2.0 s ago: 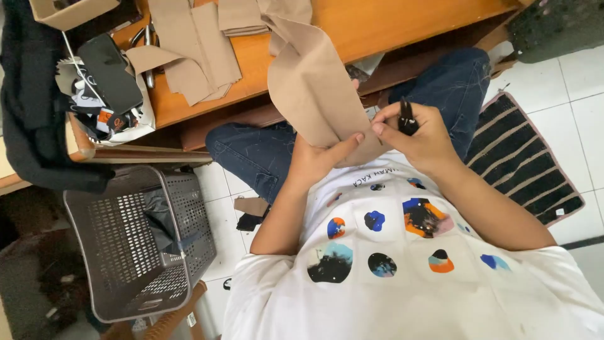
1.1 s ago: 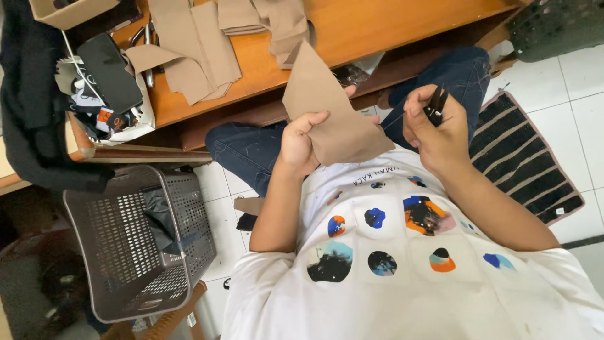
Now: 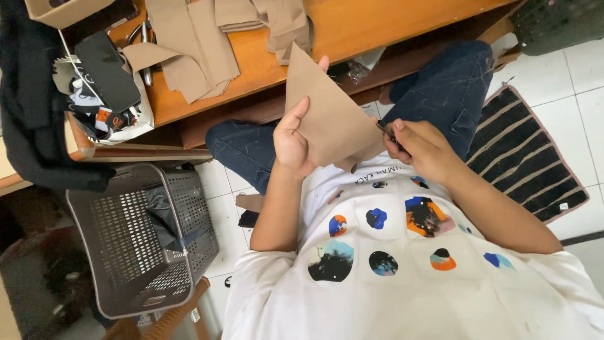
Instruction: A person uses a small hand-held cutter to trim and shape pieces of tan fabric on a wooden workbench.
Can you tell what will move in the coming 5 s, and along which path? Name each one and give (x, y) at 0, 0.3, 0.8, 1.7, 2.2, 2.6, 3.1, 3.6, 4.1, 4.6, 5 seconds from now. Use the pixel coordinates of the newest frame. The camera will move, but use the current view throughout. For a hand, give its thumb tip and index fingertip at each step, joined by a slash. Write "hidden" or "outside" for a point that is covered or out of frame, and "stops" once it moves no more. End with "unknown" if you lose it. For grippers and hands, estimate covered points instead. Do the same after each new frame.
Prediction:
long tan fabric strip: (328, 115) (328, 115) (329, 114) (331, 114) (331, 114) (334, 105) (333, 101) (338, 99) (343, 99) (349, 100) (353, 100)
small black thread snips: (392, 136) (390, 139) (390, 138) (388, 136) (387, 133) (413, 127) (416, 125) (422, 114) (415, 109) (421, 98) (432, 88)
right hand: (396, 119)/(395, 155) (391, 120)/(392, 155) (390, 118)/(390, 154) (389, 117)/(392, 153) (393, 115)/(394, 151) (381, 126)/(382, 106) (388, 125)/(386, 105) (383, 117)/(387, 111) (393, 106)/(390, 98) (395, 99)/(391, 99) (401, 87)/(398, 91)

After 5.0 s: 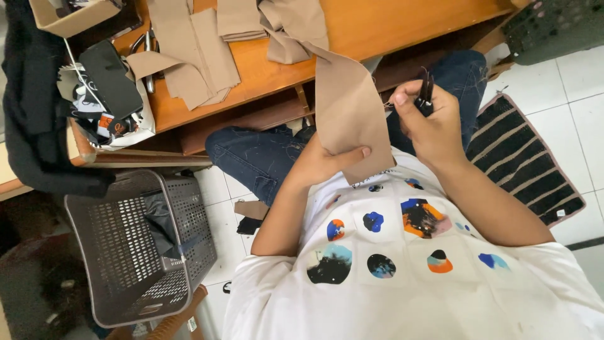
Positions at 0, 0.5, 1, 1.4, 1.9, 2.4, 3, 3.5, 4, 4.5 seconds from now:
long tan fabric strip: (350, 106) (350, 106) (352, 105) (360, 96) (352, 135) (347, 125) (334, 140) (262, 109) (314, 71) (322, 70)
small black thread snips: (426, 94) (420, 84) (418, 71) (451, 51) (407, 118) (410, 148) (401, 197) (385, 167) (382, 144) (393, 131)
left hand: (367, 154)/(365, 119) (367, 154)/(364, 119) (368, 155)/(365, 121) (370, 152)/(371, 123) (313, 111)/(357, 100) (335, 105)/(365, 95) (286, 66)/(259, 48) unknown
right hand: (396, 94)/(393, 98) (391, 83)/(390, 89) (389, 73)/(384, 79) (423, 45)/(416, 58) (384, 127)/(380, 133) (380, 158)/(378, 165) (388, 216)/(396, 221) (375, 180)/(379, 189) (366, 144)/(362, 153) (375, 126)/(370, 134)

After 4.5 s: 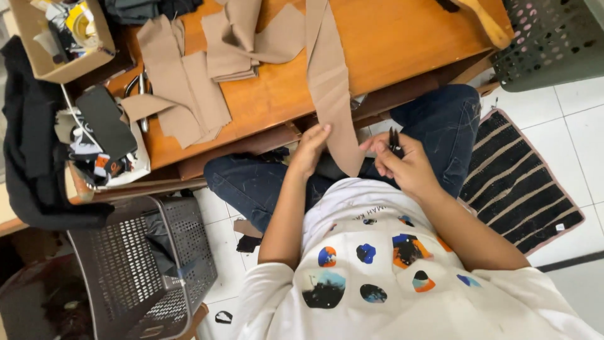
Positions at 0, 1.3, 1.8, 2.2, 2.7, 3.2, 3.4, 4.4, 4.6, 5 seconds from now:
long tan fabric strip: (329, 90) (254, 80) (278, 87) (343, 127) (328, 134) (317, 130) (331, 141) (337, 142) stops
small black thread snips: (394, 144) (353, 140) (491, 169) (488, 162) (483, 150) (393, 141) (398, 141) (435, 133) (422, 137) (426, 143)
left hand: (331, 122)/(332, 118) (183, 20)/outside unknown
right hand: (377, 140)/(373, 148) (339, 149)/(336, 140) (477, 193)/(473, 179) (579, 214)/(591, 214) (455, 157)/(476, 164) (355, 158)/(387, 158) (357, 152)/(391, 157) (401, 135)/(423, 151) (378, 150)/(419, 156) (378, 163)/(421, 166)

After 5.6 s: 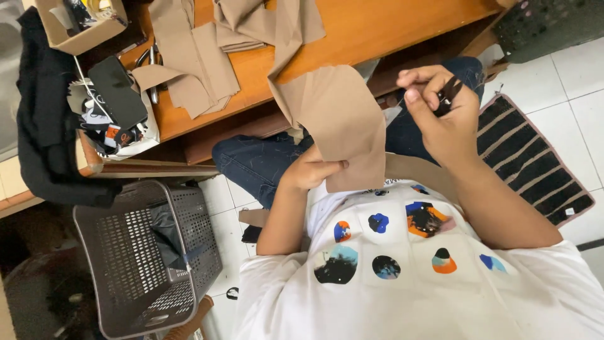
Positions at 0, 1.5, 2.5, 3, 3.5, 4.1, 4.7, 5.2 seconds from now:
long tan fabric strip: (342, 118) (329, 124) (333, 128) (334, 129) (335, 127) (335, 129) (334, 125) (347, 123)
small black thread snips: (446, 97) (424, 142) (391, 154) (390, 154) (391, 154) (389, 152) (408, 119) (429, 104)
left hand: (345, 165)/(351, 141) (367, 137)/(351, 112) (371, 136)/(367, 121) (373, 137)/(361, 125) (375, 136)/(366, 124) (375, 137)/(368, 127) (379, 138)/(368, 113) (387, 147)/(373, 110)
right hand: (403, 86)/(432, 115) (434, 118)/(412, 135) (392, 136)/(382, 162) (389, 136)/(383, 165) (389, 137)/(384, 164) (389, 136)/(383, 164) (401, 125)/(388, 134) (400, 109)/(398, 107)

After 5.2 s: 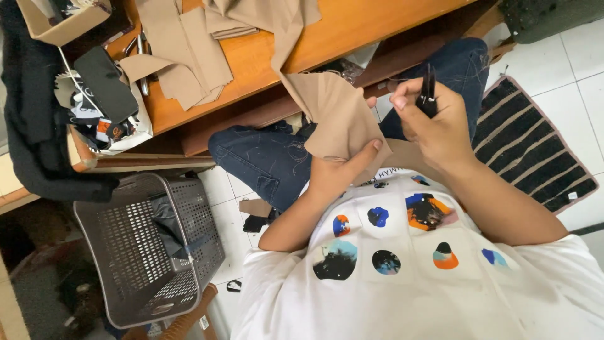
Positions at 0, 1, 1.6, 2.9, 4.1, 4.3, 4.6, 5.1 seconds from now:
long tan fabric strip: (340, 115) (350, 118) (358, 115) (339, 112) (348, 113) stops
small black thread snips: (428, 93) (426, 91) (425, 101) (427, 105) (425, 104) (443, 91) (436, 94) (441, 95)
left hand: (382, 140)/(367, 101) (383, 147)/(369, 101) (396, 179)/(384, 106) (373, 141)/(374, 108) (372, 156)/(377, 130) stops
right hand: (396, 99)/(395, 97) (392, 95)/(390, 94) (392, 103)/(392, 103) (397, 102)/(394, 102) (406, 90)/(403, 93) stops

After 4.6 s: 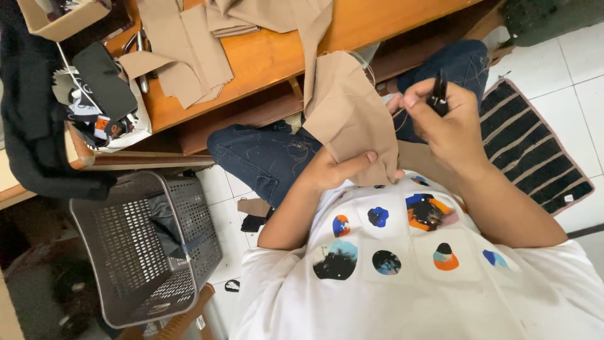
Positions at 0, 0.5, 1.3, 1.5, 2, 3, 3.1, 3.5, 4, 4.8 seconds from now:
long tan fabric strip: (349, 113) (349, 111) (342, 112) (342, 113) (343, 113) (345, 113) (345, 113) (347, 114) (359, 126) (349, 128)
small black thread snips: (439, 94) (444, 95) (450, 97) (453, 91) (400, 140) (405, 145) (405, 145) (415, 127) (438, 116) (428, 138)
left hand: (372, 155)/(378, 131) (373, 156)/(376, 127) (370, 152)/(376, 130) (375, 150)/(380, 123) (377, 148)/(381, 126) (380, 147)/(385, 135) (381, 147)/(385, 136) (378, 149)/(384, 138) (378, 178)/(389, 147) (342, 160)/(332, 107)
right hand: (409, 92)/(405, 94) (412, 92)/(407, 96) (410, 97)/(408, 97) (435, 92)/(410, 103) (403, 124)/(385, 135) (406, 119)/(390, 149) (408, 117)/(392, 145) (418, 117)/(393, 124) (395, 120)/(399, 117) (392, 132)/(393, 132)

